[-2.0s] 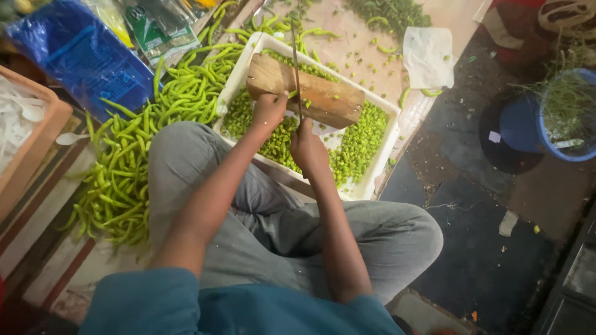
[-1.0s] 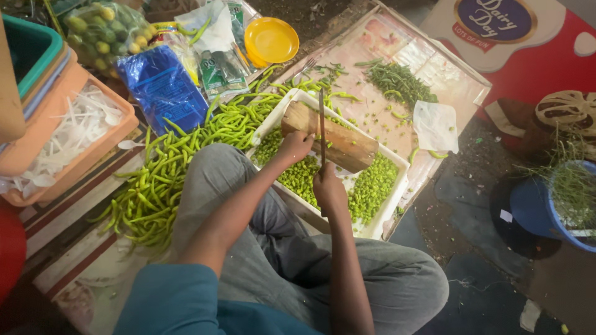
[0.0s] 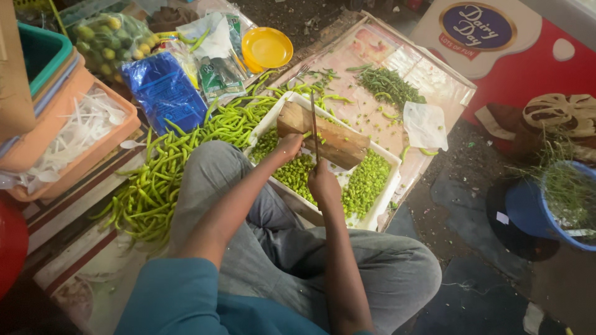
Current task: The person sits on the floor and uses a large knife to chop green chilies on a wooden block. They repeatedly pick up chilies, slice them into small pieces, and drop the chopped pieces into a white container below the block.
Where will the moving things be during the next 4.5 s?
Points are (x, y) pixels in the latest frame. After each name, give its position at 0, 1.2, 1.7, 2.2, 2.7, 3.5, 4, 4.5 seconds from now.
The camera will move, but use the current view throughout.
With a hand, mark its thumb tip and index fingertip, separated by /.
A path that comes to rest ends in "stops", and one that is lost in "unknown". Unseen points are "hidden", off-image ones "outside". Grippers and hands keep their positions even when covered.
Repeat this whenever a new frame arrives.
large knife with black handle: (315, 128) (311, 122) (313, 124) (313, 122) (311, 116) stops
left hand: (302, 135)/(303, 145) (302, 126)/(302, 137) (304, 129)/(305, 140) (302, 125)/(304, 138) (304, 128)/(307, 138) (303, 127)/(305, 139) (307, 131)/(308, 142) (302, 122)/(304, 134)
right hand: (312, 169)/(319, 166) (307, 164)/(315, 161) (309, 166)/(317, 163) (309, 166)/(316, 163) (308, 161)/(315, 158) (308, 162)/(316, 160) (307, 159)/(316, 154) (309, 158)/(317, 154)

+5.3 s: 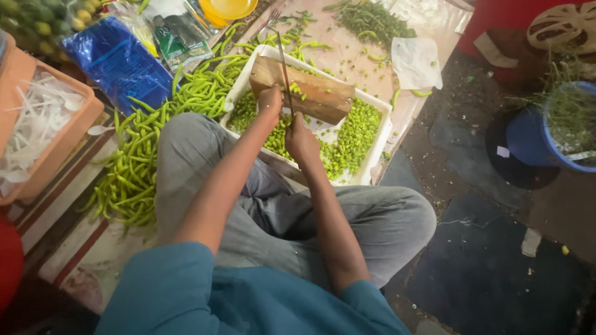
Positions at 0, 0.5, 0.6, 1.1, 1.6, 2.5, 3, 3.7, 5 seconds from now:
large knife with black handle: (286, 79) (281, 80) (281, 80) (285, 75) (284, 96) (320, 68) (320, 65) (322, 65) (335, 77)
green chili: hidden hidden hidden hidden hidden hidden (285, 37) (283, 26) (292, 115)
left hand: (279, 84)/(282, 95) (277, 89)/(282, 97) (276, 91)/(279, 97) (283, 95)/(287, 103) (282, 99)/(282, 105) (250, 42)/(249, 36) (277, 37)/(277, 30) (273, 23)/(270, 11) (290, 122)/(282, 122)
right hand: (289, 128)/(298, 115) (288, 132)/(297, 125) (288, 132)/(295, 126) (287, 129)/(295, 124) (294, 140)/(299, 133) (308, 116)/(316, 113) (307, 114)/(315, 107) (306, 113)/(314, 109) (307, 106)/(307, 111)

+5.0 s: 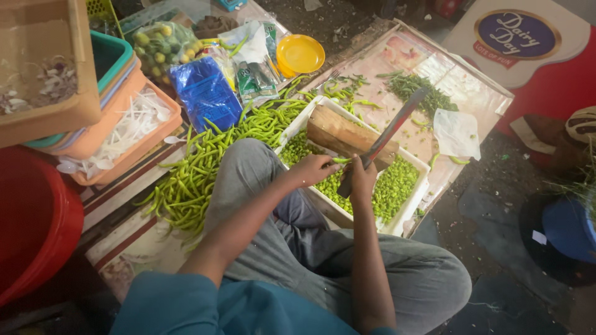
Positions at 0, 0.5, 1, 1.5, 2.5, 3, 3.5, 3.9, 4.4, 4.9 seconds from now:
large knife with black handle: (386, 135) (382, 123) (383, 127) (386, 121) (391, 131) (378, 127) (332, 139) (325, 120) (327, 122) (327, 116)
green chili: (340, 161) (337, 160) (337, 155) (338, 154) (342, 152) (331, 144) (316, 130) (317, 129) (321, 135) (322, 132)
left hand: (337, 166)/(329, 166) (331, 157)/(326, 167) (331, 151)/(328, 163) (330, 151)/(325, 161) (324, 134)/(326, 151) (323, 144)/(323, 142) (311, 127)/(304, 134) (311, 128)/(306, 134) (315, 130)/(310, 133) (319, 126)/(315, 132)
right hand: (355, 155)/(354, 160) (348, 155)/(349, 160) (351, 151)/(350, 156) (351, 151)/(351, 157) (358, 151)/(358, 156) (349, 159)/(355, 158) (330, 180)/(340, 178) (318, 161)/(329, 160) (330, 159)/(337, 155) (322, 157)/(331, 155)

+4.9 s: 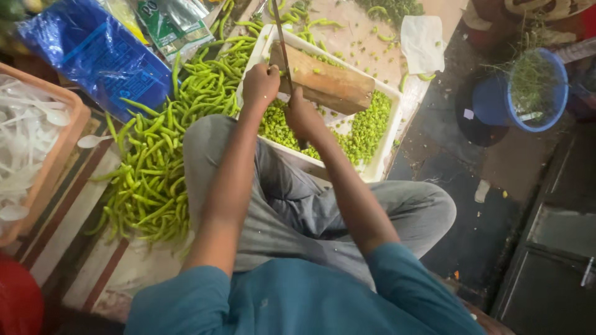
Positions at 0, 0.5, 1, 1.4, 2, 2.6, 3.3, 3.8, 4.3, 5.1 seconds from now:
left hand: (275, 66)/(270, 74) (277, 65)/(273, 77) (278, 67)/(268, 80) (274, 71)/(270, 79) (267, 67)/(270, 84) (268, 58)/(265, 72) (273, 58)/(269, 71) (276, 58)/(271, 72) (280, 60)/(272, 77) (273, 54)/(271, 75)
right hand: (290, 107)/(298, 100) (286, 103)/(295, 89) (289, 108)/(295, 91) (296, 108)/(302, 92) (290, 108)/(297, 98) (287, 98)/(296, 88) stops

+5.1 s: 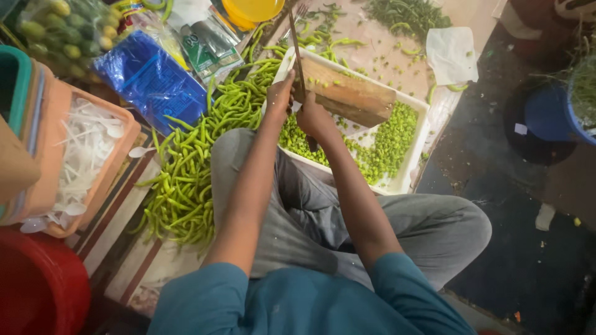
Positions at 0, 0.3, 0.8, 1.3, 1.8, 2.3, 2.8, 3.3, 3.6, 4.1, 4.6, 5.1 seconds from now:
large knife with black handle: (298, 61) (297, 58) (298, 63) (298, 63) (301, 63) (301, 64) (369, 90) (336, 110) (375, 83) (481, 78) (482, 79) (453, 72)
left hand: (292, 72)/(291, 91) (289, 74)/(290, 88) (291, 77)/(292, 92) (296, 78)/(293, 90) (298, 84)/(295, 91) (297, 80)/(293, 90) (289, 83)/(284, 88) (281, 81)/(265, 67) (274, 79)/(265, 65) (274, 73)/(283, 80) (288, 80)/(297, 93) (304, 85)/(302, 86)
right hand: (303, 111)/(311, 99) (301, 108)/(311, 99) (301, 108)/(312, 97) (306, 108)/(313, 97) (309, 112)/(319, 96) (310, 121)/(317, 109) (362, 140)/(368, 132) (334, 152)/(340, 145) (374, 138)/(383, 128) (432, 127)/(439, 125) (423, 126)/(428, 128) (415, 124)/(421, 126)

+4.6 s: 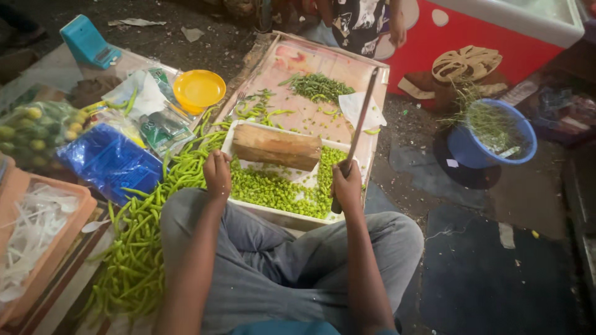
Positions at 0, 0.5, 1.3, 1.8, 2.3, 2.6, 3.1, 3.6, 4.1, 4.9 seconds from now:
large knife with black handle: (360, 123) (339, 122) (286, 154) (290, 152) (295, 159) (295, 152) (296, 160) (272, 165) (292, 153) (294, 146)
left hand: (215, 151)/(227, 161) (225, 151)/(227, 154) (268, 177)/(259, 166) (263, 177)/(257, 170) (264, 179)/(262, 170) (266, 183)/(262, 180) (269, 182)/(265, 182) (204, 164)/(192, 156) (210, 131)/(209, 128) (241, 112)/(249, 98)
right hand: (333, 166)/(338, 167) (326, 165)/(333, 167) (305, 194)/(311, 188) (302, 187)/(312, 184) (301, 182)/(290, 192) (309, 178)/(290, 183) (295, 189)/(293, 192) (310, 194)/(312, 192) (308, 195)/(319, 194) (305, 186)/(314, 185)

